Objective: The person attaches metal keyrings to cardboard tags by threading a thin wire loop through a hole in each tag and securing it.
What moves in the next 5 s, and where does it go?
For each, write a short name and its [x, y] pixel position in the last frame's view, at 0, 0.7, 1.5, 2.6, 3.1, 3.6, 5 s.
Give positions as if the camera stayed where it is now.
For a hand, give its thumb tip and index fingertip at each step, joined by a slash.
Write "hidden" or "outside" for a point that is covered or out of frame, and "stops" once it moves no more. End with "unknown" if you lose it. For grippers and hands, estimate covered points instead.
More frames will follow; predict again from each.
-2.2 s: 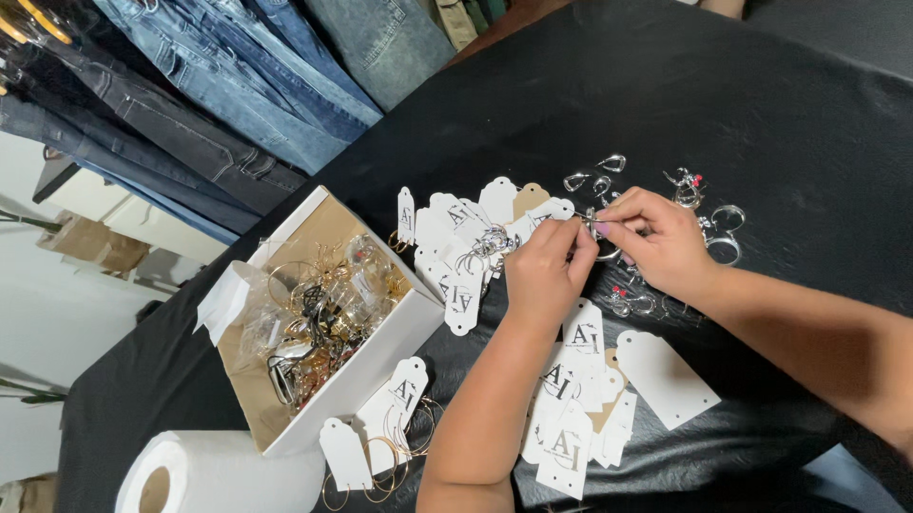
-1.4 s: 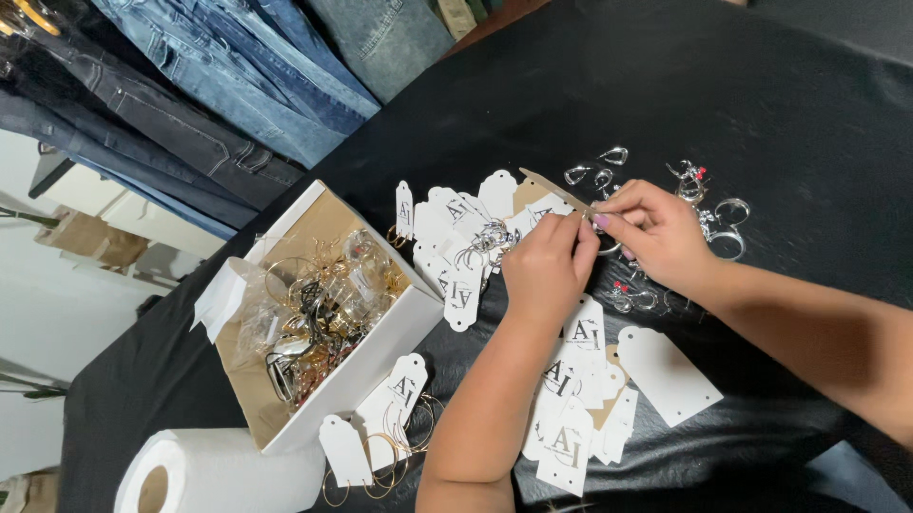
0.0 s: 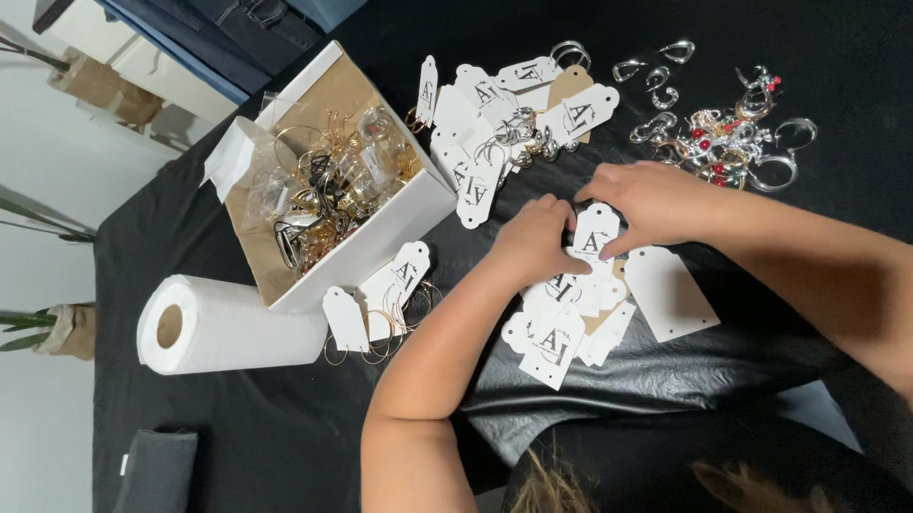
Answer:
white cardboard logo tag: [595, 237] [573, 137] [566, 140] [568, 142] [572, 151] [584, 157] [567, 140]
small silver ring: hidden hidden hidden [665, 98] [634, 154] [615, 172] [609, 171]
left hand: [587, 272]/[568, 233] [586, 167]/[557, 115] [577, 165]/[541, 118] [568, 168]/[526, 115] [580, 167]/[591, 144] [601, 176]/[604, 172] [594, 171]/[599, 166]
right hand: [601, 258]/[590, 199] [681, 104]/[680, 97] [766, 35]/outside [684, 106]/[678, 101] [653, 163]/[645, 153] [621, 171]/[616, 168] [615, 169]/[610, 154]

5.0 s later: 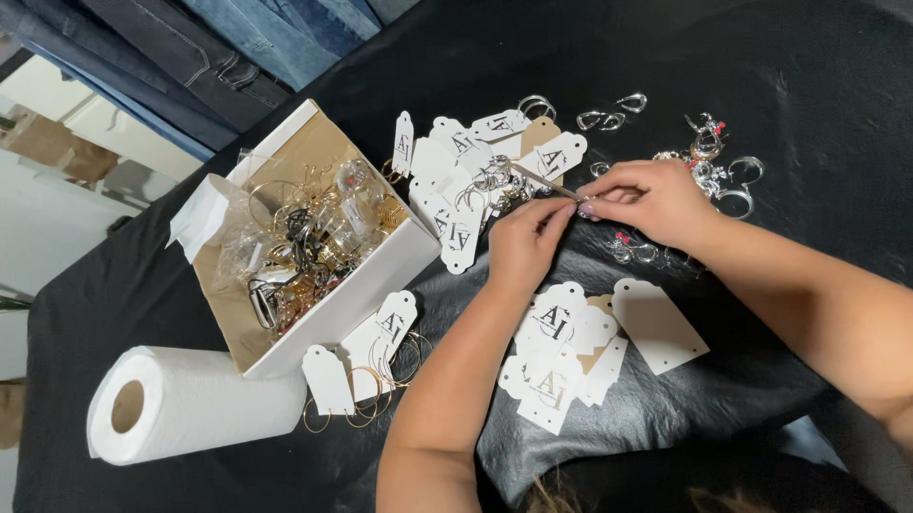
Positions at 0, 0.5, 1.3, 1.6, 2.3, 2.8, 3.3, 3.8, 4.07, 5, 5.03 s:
white cardboard logo tag: [545, 181] [544, 194] [550, 182] [539, 171] [521, 166] [530, 168] [538, 166] [547, 167] [549, 172] stops
small silver ring: [583, 208] [585, 210] [580, 206] [567, 204] [558, 192] [557, 204] [563, 202] [565, 207] [568, 211] [578, 213] [578, 213]
left hand: [569, 209]/[573, 204] [568, 208]/[570, 210] [569, 222]/[563, 213] [539, 195]/[540, 203] [529, 200]/[534, 186] [532, 205]/[539, 191] [541, 207]/[547, 196] [541, 210]/[549, 198] [545, 211]/[552, 200] [552, 204]/[554, 203] [550, 205]/[553, 204]
right hand: [589, 206]/[583, 193] [589, 205]/[582, 194] [586, 208]/[582, 201] [603, 179]/[604, 160] [699, 98]/[684, 81] [650, 214]/[646, 217] [626, 187]/[634, 183] [635, 193]/[635, 190] [641, 196]/[641, 192] [641, 219]/[629, 206] [643, 218]/[631, 207]

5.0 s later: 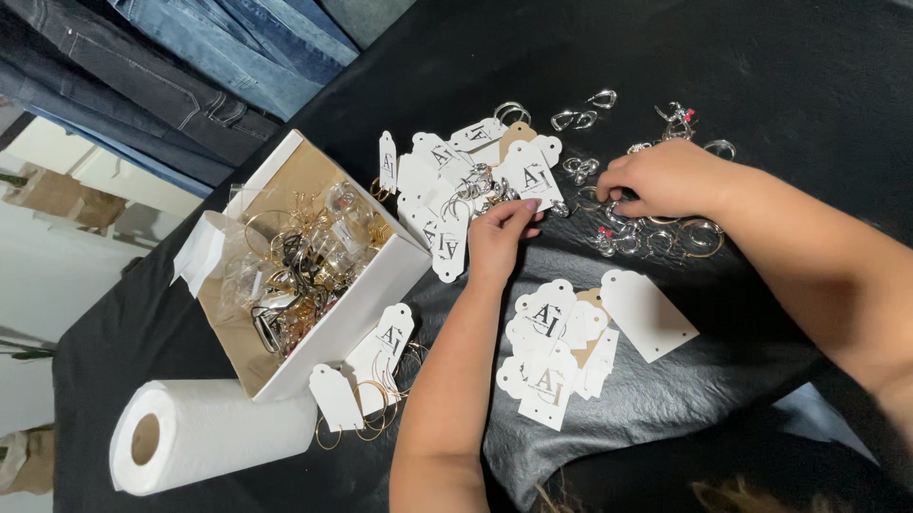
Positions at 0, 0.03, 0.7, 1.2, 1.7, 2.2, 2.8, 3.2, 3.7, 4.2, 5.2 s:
white cardboard logo tag: [531, 175] [531, 175] [568, 176] [554, 174] [563, 210] [526, 196] [534, 174] [523, 194] [531, 209] [529, 207] [529, 192]
small silver ring: [602, 201] [602, 201] [574, 212] [571, 207] [566, 197] [560, 200] [571, 188] [560, 207] [564, 221] [564, 216] [567, 210]
left hand: [533, 203]/[535, 203] [532, 204]/[535, 203] [561, 224]/[566, 212] [557, 215]/[559, 208] [565, 224]/[566, 216] [530, 201]/[528, 198] [526, 194]/[529, 189] [552, 211]/[547, 207] [553, 226]/[552, 222] [555, 224]/[558, 219] [552, 210]/[546, 216]
right hand: [621, 209]/[608, 198] [622, 208]/[611, 199] [582, 213]/[576, 202] [575, 206]/[572, 190] [574, 200]/[569, 185] [569, 204]/[563, 197] [574, 187]/[569, 178] [566, 205]/[558, 191] [568, 229]/[559, 214] [566, 223]/[556, 210] [566, 215]/[561, 204]

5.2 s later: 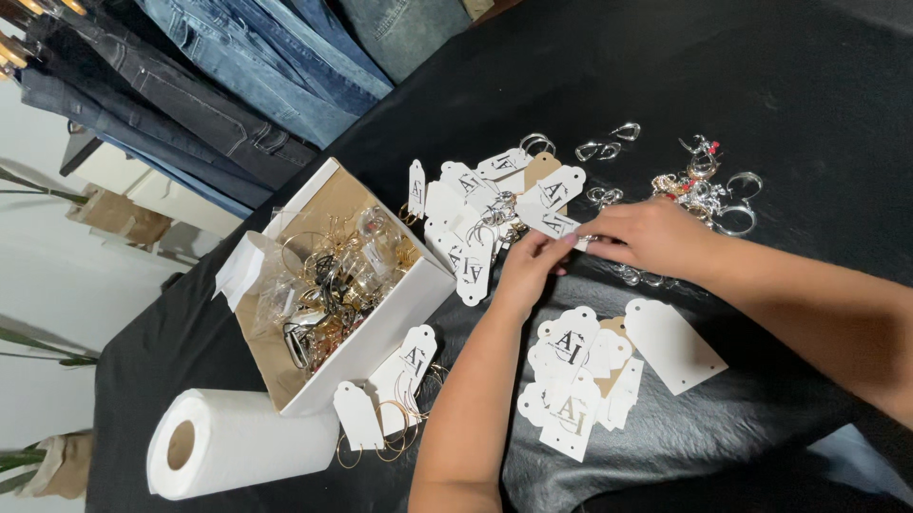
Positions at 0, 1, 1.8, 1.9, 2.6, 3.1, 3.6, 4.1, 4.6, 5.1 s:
white cardboard logo tag: [569, 343] [569, 343] [565, 310] [561, 269] [554, 206] [570, 222] [557, 214] [558, 220] [549, 213] [545, 227]
gold hoop ring: hidden hidden hidden hidden hidden [596, 220] [585, 221] [587, 229] [590, 237] [585, 255]
pile of white tags with rings: [479, 214] [454, 199] [463, 211] stops
left hand: [575, 239]/[569, 245] [535, 198]/[516, 176] [574, 297]/[553, 289] [562, 253]/[542, 246] [547, 233]/[556, 210] [567, 245]/[567, 219] [564, 238]/[558, 213] [573, 252]/[556, 209] [575, 236]/[573, 228] [576, 245]/[569, 239]
right hand: [589, 244]/[584, 234] [619, 198]/[615, 182] [623, 204]/[614, 191] [615, 230]/[597, 222] [619, 236]/[621, 231] [601, 221]/[598, 199] [594, 231]/[592, 212] [588, 226]/[586, 218] [591, 228]/[579, 220] [585, 245]/[570, 239]

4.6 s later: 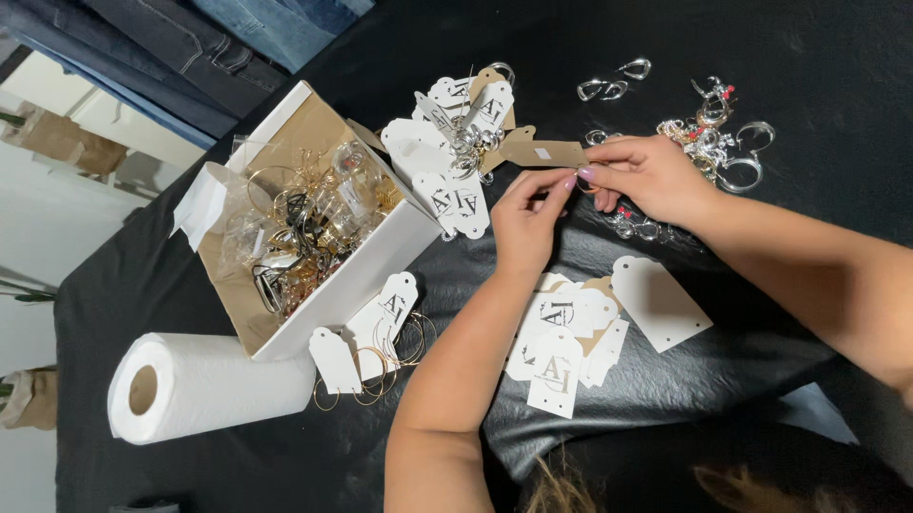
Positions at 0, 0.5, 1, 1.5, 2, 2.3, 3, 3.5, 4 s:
white cardboard logo tag: [546, 152] [540, 168] [559, 182] [561, 172] [563, 179] [563, 176] [535, 149] [519, 130] [531, 146]
gold hoop ring: [586, 182] [580, 202] [577, 206] [589, 189] [586, 197] [585, 194] [566, 198] [556, 176] [564, 183]
left hand: [571, 180]/[570, 171] [571, 190]/[565, 183] [573, 198]/[567, 192] [571, 186]/[572, 174] [570, 195]/[573, 187] [569, 191]/[571, 184] [539, 169]/[537, 165] [513, 162]/[474, 121] [522, 170]/[529, 150]
right hand: [588, 172]/[576, 163] [581, 191]/[566, 183] [586, 202]/[583, 178] [595, 176]/[589, 162] [587, 181]/[581, 167] [589, 181]/[585, 167] [591, 201]/[586, 183] [700, 151]/[685, 145] [706, 183]/[695, 199]

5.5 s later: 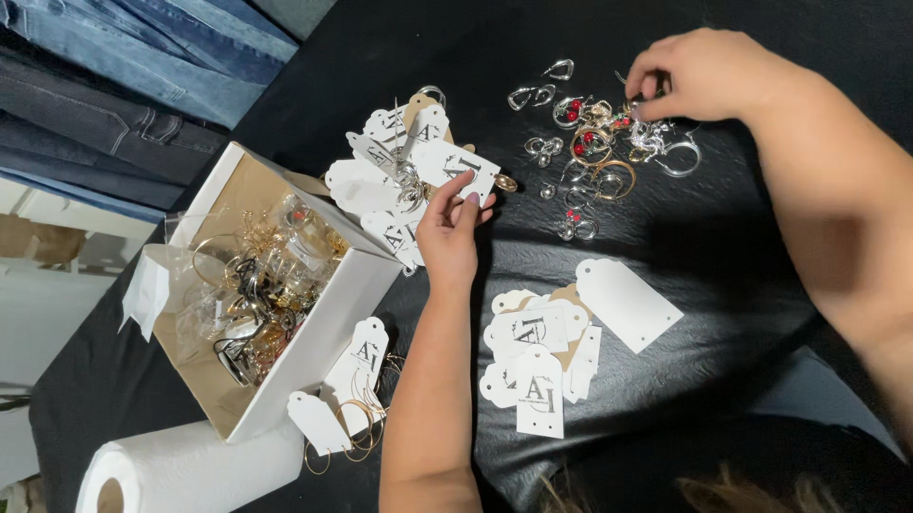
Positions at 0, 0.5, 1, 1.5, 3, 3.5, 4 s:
white cardboard logo tag: [456, 171] [454, 171] [470, 175] [459, 172] [484, 179] [477, 177] [472, 194]
gold hoop ring: hidden [597, 101] [504, 182] [519, 167] hidden [528, 190] [527, 208]
left hand: [473, 195]/[471, 176] [463, 195]/[434, 164] [489, 197]/[427, 177] [475, 196]/[407, 165] [499, 195]/[442, 171] [517, 193]/[514, 180] [519, 208]/[515, 199]
right hand: [642, 116]/[635, 96] [607, 110]/[600, 94] [531, 188]/[519, 192] [531, 179]/[525, 181] [522, 195]/[520, 192] [531, 178]/[522, 167] [525, 196]/[513, 190]

